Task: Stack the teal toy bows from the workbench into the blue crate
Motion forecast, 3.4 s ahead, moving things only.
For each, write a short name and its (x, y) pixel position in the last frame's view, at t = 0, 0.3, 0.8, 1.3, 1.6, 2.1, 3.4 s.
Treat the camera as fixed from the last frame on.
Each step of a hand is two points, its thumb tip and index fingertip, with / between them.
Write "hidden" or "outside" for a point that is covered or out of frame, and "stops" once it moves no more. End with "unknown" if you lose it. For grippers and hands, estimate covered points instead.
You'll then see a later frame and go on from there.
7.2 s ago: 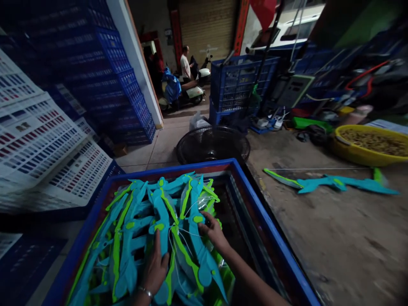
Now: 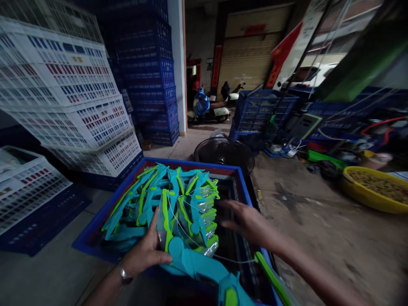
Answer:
teal and green toy bow: (229, 293) (232, 293) (231, 299) (218, 290) (210, 285) (200, 277) (223, 256)
left hand: (171, 256)/(157, 210) (175, 261)/(159, 209) (172, 270)/(173, 253) unknown
right hand: (223, 224)/(218, 207) (170, 208)/(159, 201) (167, 219)/(162, 210) (169, 218)/(165, 207) (178, 221)/(181, 208) (202, 220)/(202, 227) (256, 257)/(236, 226)

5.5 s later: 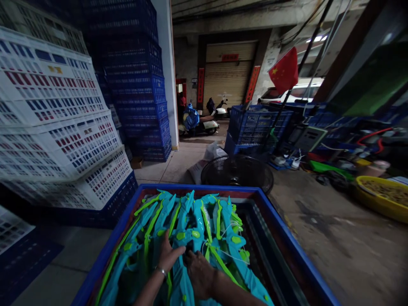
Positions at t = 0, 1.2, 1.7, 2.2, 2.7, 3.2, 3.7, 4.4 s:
left hand: (182, 247)/(168, 229) (183, 245)/(168, 228) (175, 251)/(166, 233) (172, 252)/(164, 234) (202, 267)/(196, 247) (195, 271)/(190, 252) (219, 255)/(206, 237) (230, 249)/(215, 234)
right hand: (189, 287)/(180, 264) (230, 260)/(235, 240) (232, 266)/(240, 245) (233, 265)/(238, 245) (237, 269)/(239, 248) (236, 268)/(235, 248) (236, 277)/(239, 250) (359, 271)/(368, 268)

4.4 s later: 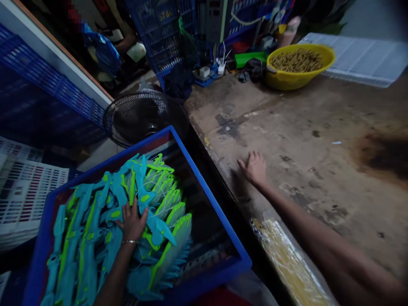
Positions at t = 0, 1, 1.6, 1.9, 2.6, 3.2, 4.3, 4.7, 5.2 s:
left hand: (144, 206)/(135, 199) (148, 207)/(133, 201) (149, 206)/(132, 199) (157, 206)/(148, 193) (164, 215)/(167, 210) (182, 226)/(183, 218) (184, 223)/(183, 220) (176, 201)/(174, 198) (171, 211)/(168, 206)
right hand: (239, 160)/(248, 153) (246, 163)/(257, 157) stops

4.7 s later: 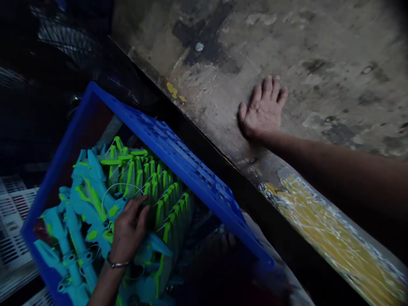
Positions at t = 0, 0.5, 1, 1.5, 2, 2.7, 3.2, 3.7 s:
left hand: (149, 206)/(149, 197) (150, 216)/(150, 205) (152, 218)/(153, 208) (157, 216)/(159, 207) (153, 210)/(146, 194) (150, 197)/(149, 198) (142, 182)/(135, 187) (129, 180)/(125, 180)

